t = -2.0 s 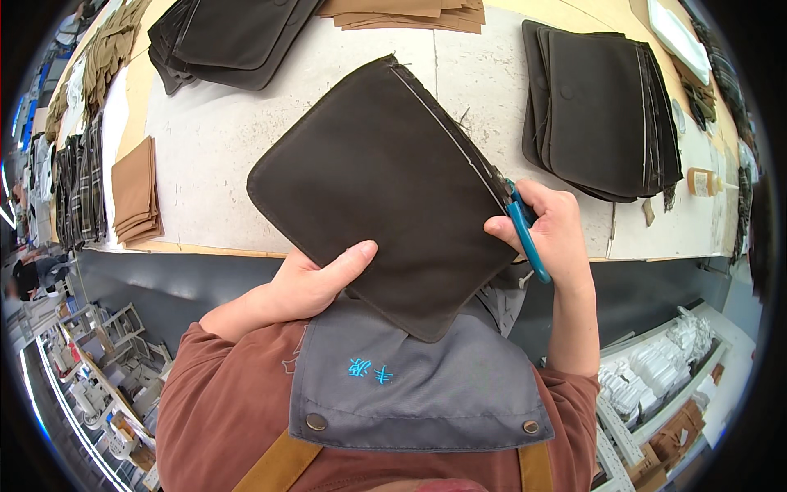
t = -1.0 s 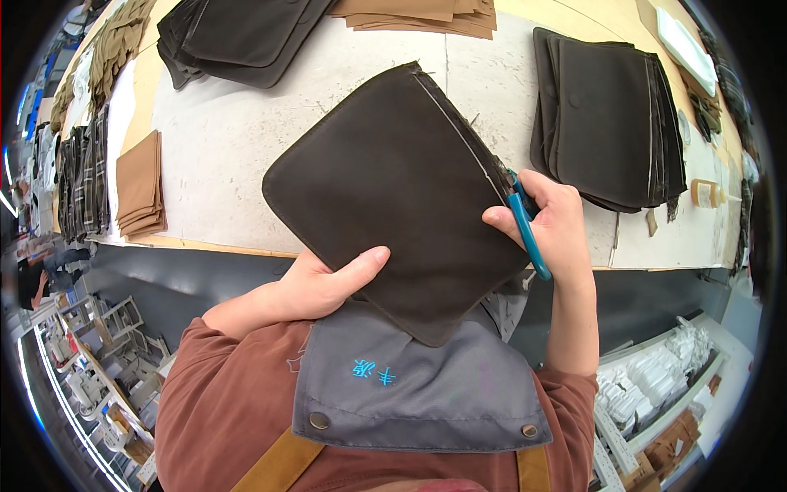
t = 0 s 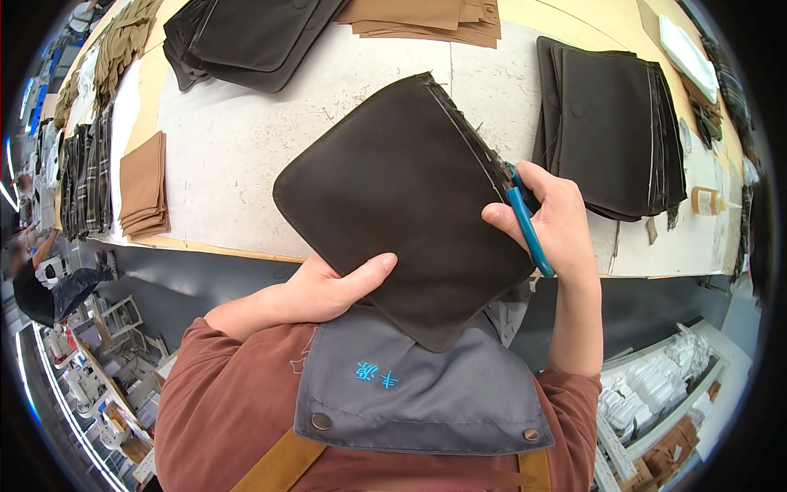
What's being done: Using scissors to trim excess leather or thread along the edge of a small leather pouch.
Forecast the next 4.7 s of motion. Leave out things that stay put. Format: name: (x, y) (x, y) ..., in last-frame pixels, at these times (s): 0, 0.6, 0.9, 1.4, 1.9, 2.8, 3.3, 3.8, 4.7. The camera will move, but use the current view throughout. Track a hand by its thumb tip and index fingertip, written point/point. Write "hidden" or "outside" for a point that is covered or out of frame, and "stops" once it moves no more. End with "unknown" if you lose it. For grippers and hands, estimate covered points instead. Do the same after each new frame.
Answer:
teal-handled scissors: (512, 188) (515, 191) (514, 189) (503, 167) (503, 169) (560, 162) (572, 185) (589, 207) (520, 297)
dark leather pouch flap: (406, 209) (409, 206) (408, 207) (411, 208) (411, 206) (376, 189) (370, 214) (375, 228) (352, 239)
left hand: (389, 261)/(406, 243) (392, 257)/(406, 244) (391, 260)/(404, 245) (395, 262)/(411, 244) (396, 261)/(412, 241) (350, 235)/(362, 203) (328, 242)/(340, 208) (322, 248)/(337, 216) (291, 254)/(312, 228)
right hand: (475, 218)/(525, 207) (479, 214)/(532, 215) (476, 215)/(529, 214) (467, 195)/(525, 196) (466, 193)/(527, 199) (520, 167)/(542, 188) (506, 218)/(530, 214) (518, 235)/(544, 229) (497, 352)/(530, 306)

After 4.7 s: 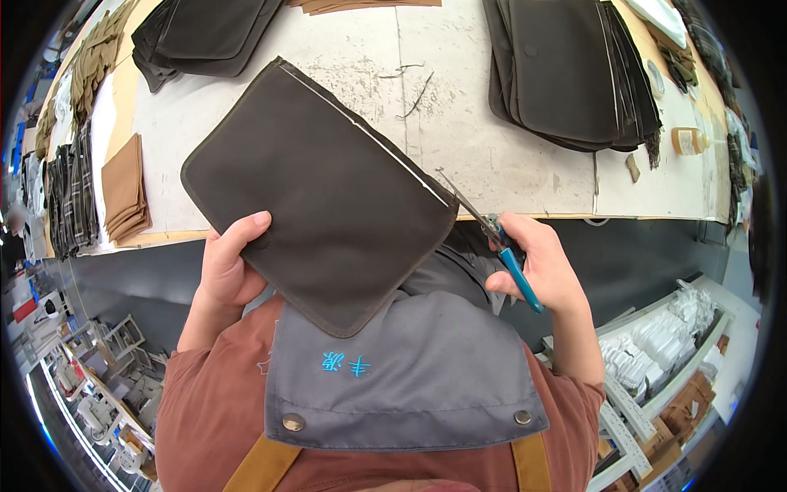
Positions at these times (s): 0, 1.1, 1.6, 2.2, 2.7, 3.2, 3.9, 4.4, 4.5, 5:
teal-handled scissors: (496, 236) (519, 219) (509, 208) (531, 213) (640, 299) (643, 329) (630, 191) (604, 152) (600, 145) (608, 185)
dark leather pouch flap: (317, 199) (280, 146) (278, 107) outside stops
dark leather pouch flap: (566, 68) (566, 68) (566, 68) (566, 68) (566, 68) (566, 68) (556, 51) (536, 57) (527, 50) outside
stack of dark leather flaps: (561, 74) (561, 74) (561, 74) (561, 74) (561, 74) (561, 74) (579, 81) (560, 63) (550, 56) (526, 78)
left hand: (256, 215)/(276, 190) (271, 200)/(285, 172) (259, 145)/(284, 126) (431, 106)/(429, 51) (525, 290)/(560, 283) (526, 315)/(554, 303) (592, 95)/(568, 102) outside outside (444, 59)/(400, 86)
right hand: (479, 294)/(510, 248) (514, 253)/(511, 241) (507, 234)/(501, 232) (529, 246)/(515, 237) (653, 326)/(620, 288) (659, 355)/(634, 320) (597, 174)/(616, 183) (594, 137)/(609, 137) (589, 133)/(602, 135) (573, 185)/(583, 147)

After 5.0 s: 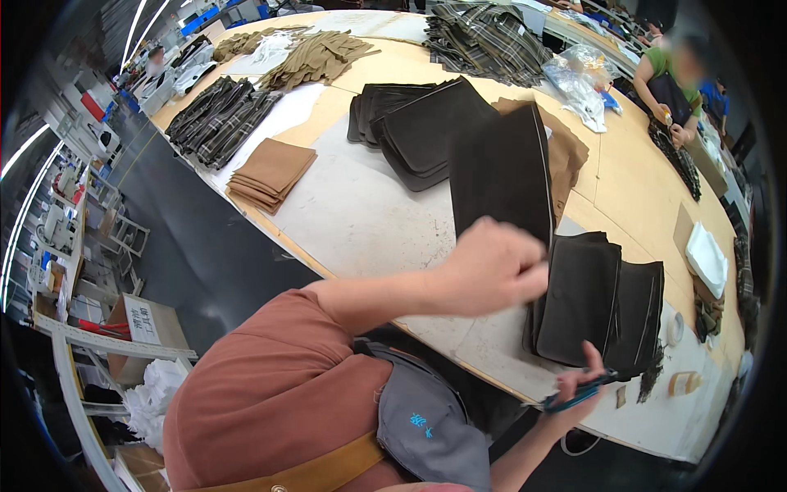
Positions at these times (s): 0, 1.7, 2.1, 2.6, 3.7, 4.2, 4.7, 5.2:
teal-handled scissors: (590, 385) (519, 400) (507, 407) (503, 407) (506, 405) (503, 409) (509, 395) (512, 396)
dark leather pouch flap: (502, 187) (434, 302) (433, 309) (434, 309) (439, 305) (440, 307) stops
left hand: (539, 272)/(513, 274) (407, 307)/(418, 292) (410, 309)/(418, 298) (410, 310)/(419, 299) (416, 316)/(424, 306) (416, 319)/(424, 307) stops
right hand: (566, 376)/(586, 359) (497, 403)/(509, 396) (487, 421)/(502, 423) (478, 424)/(504, 427) (479, 417)/(512, 426) (477, 421)/(507, 430) (481, 406)/(511, 409) (484, 406)/(513, 417)

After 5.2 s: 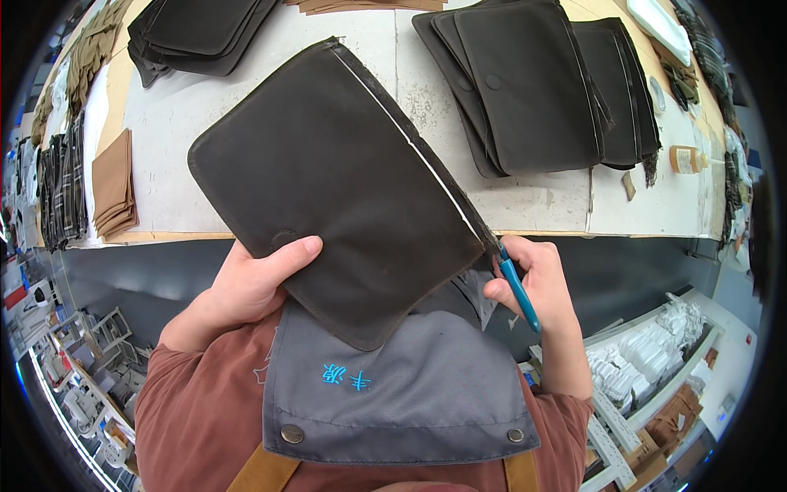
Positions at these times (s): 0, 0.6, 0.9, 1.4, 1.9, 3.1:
teal-handled scissors: (503, 256) (503, 250) (499, 242) (499, 246) (497, 232) (494, 217)
left hand: (313, 239)/(323, 206) (318, 244)/(328, 212) (321, 245)/(333, 213) (326, 249)/(333, 211) (332, 251)/(340, 213) (338, 249)/(349, 223)
right hand: (473, 295)/(518, 276) (473, 294)/(511, 262) (464, 282)/(512, 254) (466, 285)/(514, 264) (462, 273)/(509, 242) (455, 259)/(505, 227)

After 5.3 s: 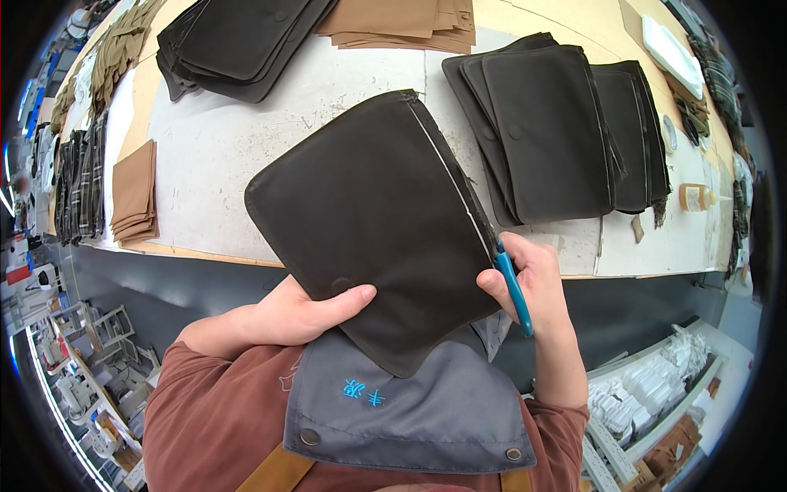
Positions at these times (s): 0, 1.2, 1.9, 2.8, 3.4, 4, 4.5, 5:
teal-handled scissors: (500, 252) (507, 235) (504, 228) (504, 210) (509, 192) (499, 204) (498, 203) (491, 179)
dark leather pouch flap: (378, 229) (392, 230) (391, 228) (396, 230) hidden hidden (394, 227) (396, 227)
left hand: (371, 292)/(383, 267) (355, 264)/(371, 225) (354, 263)/(372, 227) (362, 258)/(382, 237) unknown
right hand: (461, 285)/(514, 275) (475, 265)/(515, 251) (470, 256)/(516, 255) (466, 244)/(515, 232) (471, 231)/(519, 226) (462, 238)/(515, 234) (461, 237)/(514, 234) (451, 211)/(508, 215)

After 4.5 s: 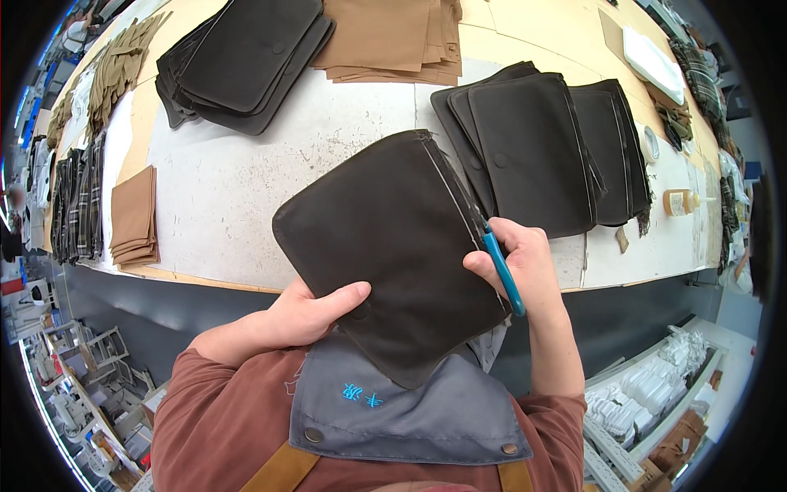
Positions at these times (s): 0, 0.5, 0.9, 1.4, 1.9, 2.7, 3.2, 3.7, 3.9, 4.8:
teal-handled scissors: (486, 230) (479, 208) (474, 212) (488, 203) (534, 213) (519, 218) (508, 244) (477, 263) stops
dark leather pouch flap: (391, 256) (392, 255) (393, 255) (377, 248) (356, 261) (359, 311) (353, 329) (361, 330) stops
right hand: (453, 263)/(502, 257) (444, 240)/(495, 240) (442, 239)/(492, 243) (456, 233)/(497, 241) (477, 248)/(504, 242) (467, 256)/(489, 249) (457, 284)/(483, 272) (474, 327)/(502, 249) (477, 324)/(503, 251) (477, 324)/(520, 259)

